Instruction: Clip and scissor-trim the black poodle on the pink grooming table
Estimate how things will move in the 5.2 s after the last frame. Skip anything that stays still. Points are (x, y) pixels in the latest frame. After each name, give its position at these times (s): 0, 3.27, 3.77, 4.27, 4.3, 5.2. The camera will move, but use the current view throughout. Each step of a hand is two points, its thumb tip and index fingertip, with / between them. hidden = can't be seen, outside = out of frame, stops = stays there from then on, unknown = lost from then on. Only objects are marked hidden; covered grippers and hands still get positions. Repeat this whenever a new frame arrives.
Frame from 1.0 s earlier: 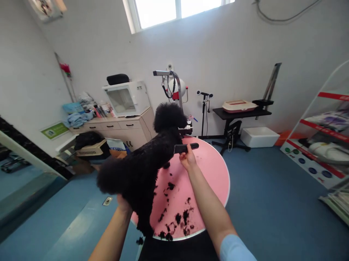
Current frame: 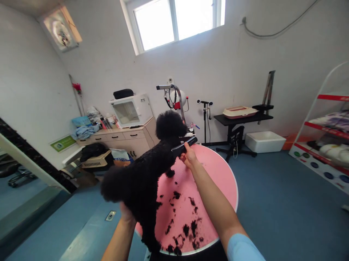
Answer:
black electric clipper: (184, 146) (171, 169) (170, 195) (171, 201) (172, 204) (180, 172)
right hand: (183, 142)/(182, 147) (156, 187)/(165, 171) (156, 203)/(162, 190) (152, 212)/(156, 200) (152, 214)/(157, 202) (169, 180)/(174, 170)

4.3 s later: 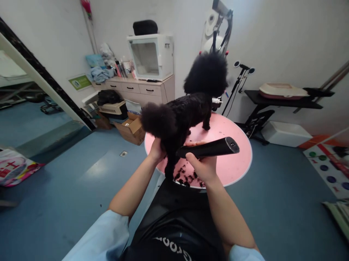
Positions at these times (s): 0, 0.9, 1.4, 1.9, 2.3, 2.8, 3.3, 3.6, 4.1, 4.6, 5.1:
black electric clipper: (208, 149) (219, 125) (217, 129) (208, 132) (203, 131) (199, 136) (196, 140) (191, 156) (189, 160) (184, 160) (208, 127)
right hand: (186, 152)/(191, 145) (205, 130)/(210, 123) (208, 130)/(208, 126) (198, 133)/(201, 127) (196, 133)/(196, 128) unknown

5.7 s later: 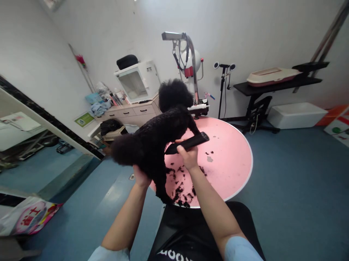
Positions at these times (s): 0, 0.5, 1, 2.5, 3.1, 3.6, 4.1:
black electric clipper: (187, 144) (195, 126) (179, 118) (118, 118) (123, 128) (131, 143) (140, 150)
black poodle: (157, 134) (158, 134) (157, 138) hidden (135, 150) (141, 141) (141, 140)
right hand: (178, 145)/(179, 140) (185, 126)/(185, 126) (171, 117)/(172, 124) (113, 126)/(121, 121) (115, 139)/(122, 129) (117, 160)/(125, 147) (125, 168)/(129, 158)

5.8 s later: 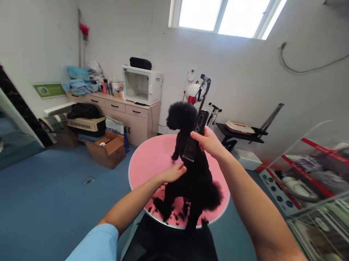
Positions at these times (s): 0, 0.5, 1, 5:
black electric clipper: (195, 136) (218, 148) (204, 168) (189, 170)
black poodle: (194, 168) (193, 148) (191, 137) hidden
left hand: (189, 168)/(193, 164) (199, 159)/(203, 171) (194, 149)/(202, 157) unknown
right hand: (193, 130)/(197, 130) (211, 151)/(218, 148) (197, 174)/(198, 163) (190, 175)/(194, 168)

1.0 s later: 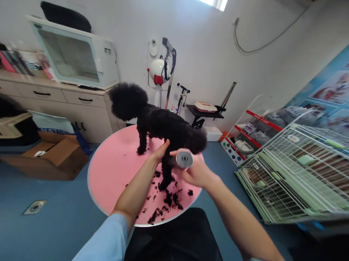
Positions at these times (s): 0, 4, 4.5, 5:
black electric clipper: (182, 159) (166, 167) (189, 168) (180, 169)
right hand: (175, 170)/(175, 155) (168, 172)/(171, 162) (178, 174)/(184, 165) (176, 176)/(181, 165)

